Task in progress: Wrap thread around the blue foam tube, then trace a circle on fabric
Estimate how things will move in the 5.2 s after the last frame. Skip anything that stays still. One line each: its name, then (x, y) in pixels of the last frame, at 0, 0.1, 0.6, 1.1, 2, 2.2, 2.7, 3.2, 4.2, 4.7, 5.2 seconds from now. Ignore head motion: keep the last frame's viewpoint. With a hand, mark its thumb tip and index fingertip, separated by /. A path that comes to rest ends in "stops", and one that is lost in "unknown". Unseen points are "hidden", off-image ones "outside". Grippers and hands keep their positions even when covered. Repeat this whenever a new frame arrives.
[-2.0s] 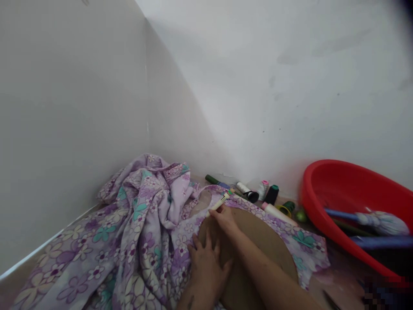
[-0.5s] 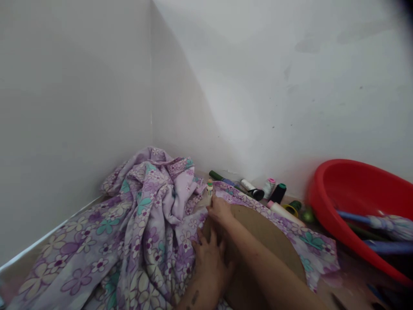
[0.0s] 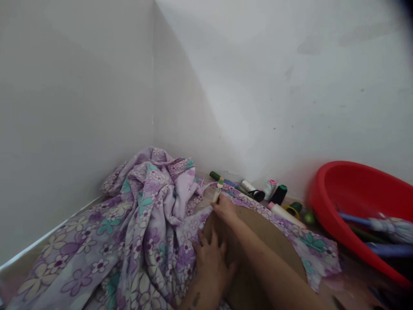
white multicolor pen: (217, 195) (216, 195) (209, 200) (210, 193) (211, 194) (207, 199) (210, 194) (222, 194) (226, 207) (210, 214) (202, 217)
left hand: (237, 260)/(226, 237) (237, 260)/(226, 236) (237, 259)/(226, 233) (237, 260)/(225, 232) (239, 260)/(226, 235) (238, 260)/(226, 233) (238, 261)/(225, 235) (239, 259)/(226, 237) (247, 306)/(239, 262) (251, 306)/(238, 262) (251, 307)/(240, 265)
right hand: (214, 203)/(215, 200) (212, 204)/(214, 201) (206, 214)/(208, 208) (208, 209)/(211, 203) (207, 209)/(210, 206) (205, 214)/(208, 209) (210, 208)/(212, 202) (215, 202)/(217, 201) (216, 211)/(216, 211) (205, 228)/(207, 223) (202, 232)/(204, 225)

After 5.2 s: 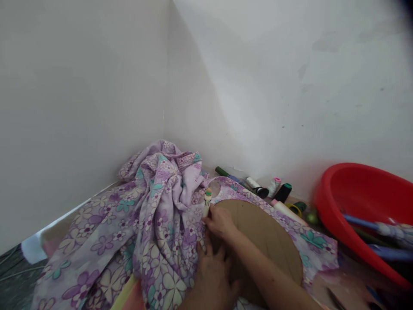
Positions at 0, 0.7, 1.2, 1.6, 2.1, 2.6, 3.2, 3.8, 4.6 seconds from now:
white multicolor pen: (206, 206) (213, 196) (211, 196) (209, 200) (212, 197) (213, 197) (210, 200) (214, 197) (210, 196)
left hand: (246, 283)/(239, 249) (246, 283)/(238, 248) (246, 283)/(239, 247) (246, 282)/(240, 247) (235, 264)/(238, 249) (230, 259)/(211, 223) (227, 258)/(207, 223) (229, 259)/(207, 223) (229, 261)/(203, 222)
right hand: (205, 219)/(208, 213) (210, 207)/(212, 204) (210, 206)/(212, 202) (208, 211)/(210, 207) (210, 208)/(212, 204) (210, 208)/(212, 204) (208, 212)/(210, 208) (211, 206)/(213, 204) (210, 207)/(211, 203)

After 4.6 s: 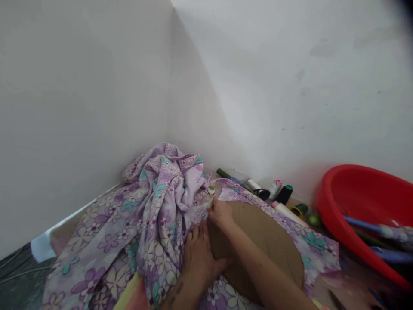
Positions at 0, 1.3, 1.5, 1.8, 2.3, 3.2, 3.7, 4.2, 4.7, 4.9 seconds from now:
white multicolor pen: (211, 197) (214, 197) (214, 195) (212, 198) (207, 200) (223, 196) (233, 213) (223, 215) (214, 219) (210, 220)
left hand: (230, 260)/(205, 222) (231, 261)/(206, 221) (232, 261)/(211, 225) (232, 259)/(215, 229) (232, 260)/(214, 226) (233, 259)/(215, 229) (233, 272)/(220, 237) (234, 284)/(221, 247) stops
right hand: (211, 208)/(212, 204) (210, 210)/(213, 205) (210, 209)/(212, 204) (209, 212)/(209, 207) (206, 215)/(208, 210) (215, 204)/(216, 203) (222, 217)/(222, 217) (213, 226)/(212, 223) unknown

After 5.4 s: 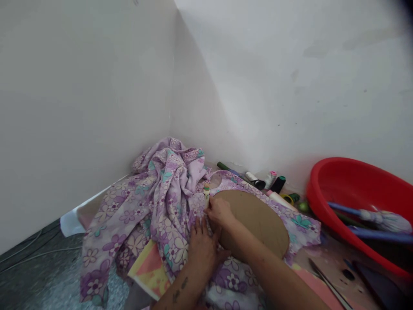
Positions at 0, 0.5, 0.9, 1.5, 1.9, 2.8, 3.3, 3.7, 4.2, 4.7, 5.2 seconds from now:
white multicolor pen: (207, 198) (208, 199) (203, 202) (202, 194) (221, 198) (227, 208) (219, 209) (213, 209) (212, 203) (208, 202) (202, 192)
right hand: (207, 210)/(209, 205) (208, 212)/(210, 208) (208, 215)/(209, 210) (205, 208)/(206, 204) (215, 208)/(213, 205) (219, 217)/(218, 216) unknown

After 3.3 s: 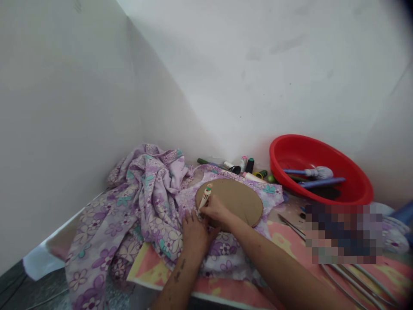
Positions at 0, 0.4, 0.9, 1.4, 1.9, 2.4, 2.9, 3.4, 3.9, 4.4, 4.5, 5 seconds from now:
white multicolor pen: (204, 197) (199, 200) (197, 195) (194, 195) (187, 187) (194, 186) (187, 193) (190, 185) (201, 184) (222, 195) (222, 196) (215, 200)
left hand: (216, 227)/(205, 213) (217, 226)/(204, 213) (217, 227)/(206, 213) (217, 228)/(206, 214) (217, 227)/(206, 213) (218, 228)/(207, 211) (218, 228)/(207, 212) (219, 229)/(207, 212) (218, 228)/(207, 212) (216, 226)/(206, 209) (212, 221)/(202, 208) (210, 221)/(200, 199)

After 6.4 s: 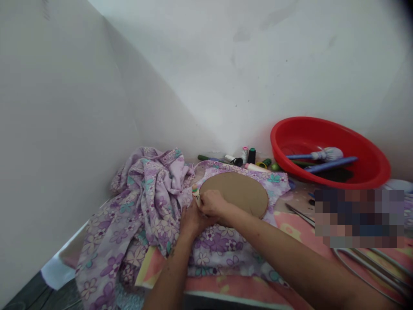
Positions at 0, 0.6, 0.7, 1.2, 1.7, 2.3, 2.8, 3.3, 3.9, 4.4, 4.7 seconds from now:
white multicolor pen: (198, 200) (201, 200) (201, 199) (198, 198) (196, 199) (202, 200) (197, 197) (199, 203) (199, 197) (201, 203) (215, 201)
right hand: (202, 206)/(203, 204) (207, 212)/(207, 209) (207, 212)/(208, 209) (202, 206)/(204, 205) (202, 207)/(200, 201) (208, 212)/(208, 212) (202, 206)/(202, 203) (205, 211)/(205, 210) (204, 206)/(203, 204) (207, 213)/(207, 212) (216, 213)/(213, 212)

